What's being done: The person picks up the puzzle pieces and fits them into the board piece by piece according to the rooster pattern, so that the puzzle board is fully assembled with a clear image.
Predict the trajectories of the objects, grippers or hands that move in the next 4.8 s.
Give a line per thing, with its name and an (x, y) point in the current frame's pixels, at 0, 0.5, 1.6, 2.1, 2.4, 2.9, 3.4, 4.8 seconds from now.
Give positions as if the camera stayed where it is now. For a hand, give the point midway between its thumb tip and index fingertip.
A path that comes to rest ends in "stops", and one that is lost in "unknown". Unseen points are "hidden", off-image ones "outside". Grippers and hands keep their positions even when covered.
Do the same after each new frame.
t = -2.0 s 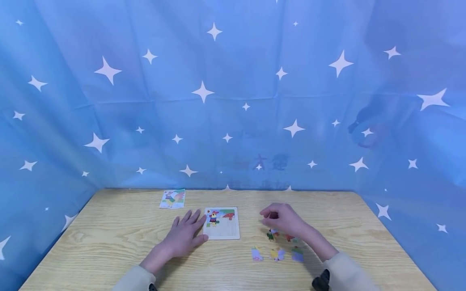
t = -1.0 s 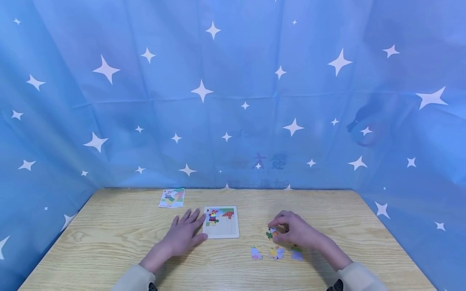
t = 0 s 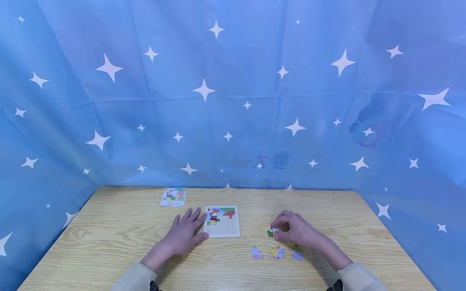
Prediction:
green rooster-body puzzle piece: (272, 233) (272, 233) (260, 224) (232, 221) (225, 222) (221, 221) stops
right hand: (278, 232) (278, 233) (268, 219) (242, 216) (232, 216) (227, 215) (225, 214) (225, 223)

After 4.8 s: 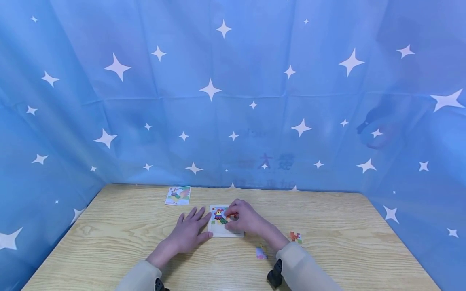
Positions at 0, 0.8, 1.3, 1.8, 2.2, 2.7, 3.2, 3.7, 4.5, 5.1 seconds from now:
orange rooster-tail puzzle piece: (296, 237) (296, 237) (296, 237) (296, 236) (296, 236) (296, 237) (293, 237) (282, 230) (244, 221) (234, 220)
right hand: (229, 222) (240, 217) (279, 220) (300, 231) (304, 236) (302, 238) (302, 238) (291, 230) (254, 221) (244, 219)

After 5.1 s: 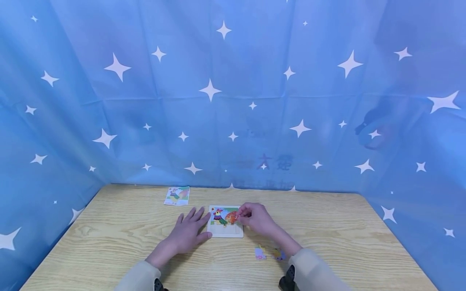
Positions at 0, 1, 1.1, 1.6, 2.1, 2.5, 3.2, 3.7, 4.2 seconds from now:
right hand: (243, 219) (241, 220) (241, 219) (239, 219) (247, 215) (268, 225) (264, 253) stops

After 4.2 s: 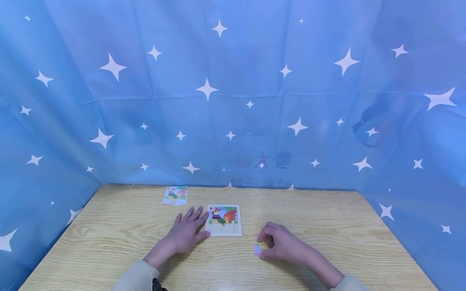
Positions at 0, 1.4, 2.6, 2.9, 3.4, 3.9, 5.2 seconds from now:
lavender and pink corner puzzle piece: (258, 250) (229, 228) (214, 227) stops
right hand: (264, 250) (234, 223) (220, 224) (220, 224) (219, 224) (218, 224) (228, 218)

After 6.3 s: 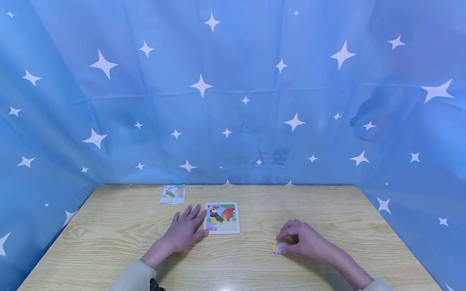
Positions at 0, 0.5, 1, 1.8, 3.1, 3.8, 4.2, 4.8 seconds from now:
yellow and lavender puzzle piece: (278, 249) (278, 249) (277, 248) (258, 235) (220, 226) stops
right hand: (284, 246) (283, 248) (284, 249) (267, 235) (229, 224) stops

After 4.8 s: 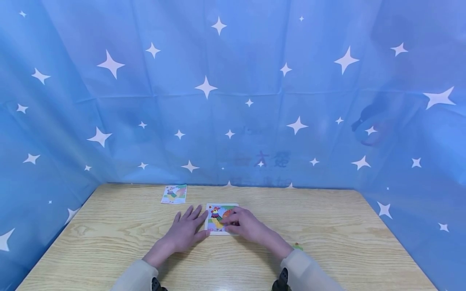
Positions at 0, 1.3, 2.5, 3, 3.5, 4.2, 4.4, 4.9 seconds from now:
green and lavender corner puzzle piece: (298, 247) hidden (298, 252) (299, 251) (296, 248) (264, 232) (253, 227) (232, 227)
right hand: (228, 227) (243, 223) (299, 249) (301, 251) (299, 249) (269, 229) (258, 224) (239, 222)

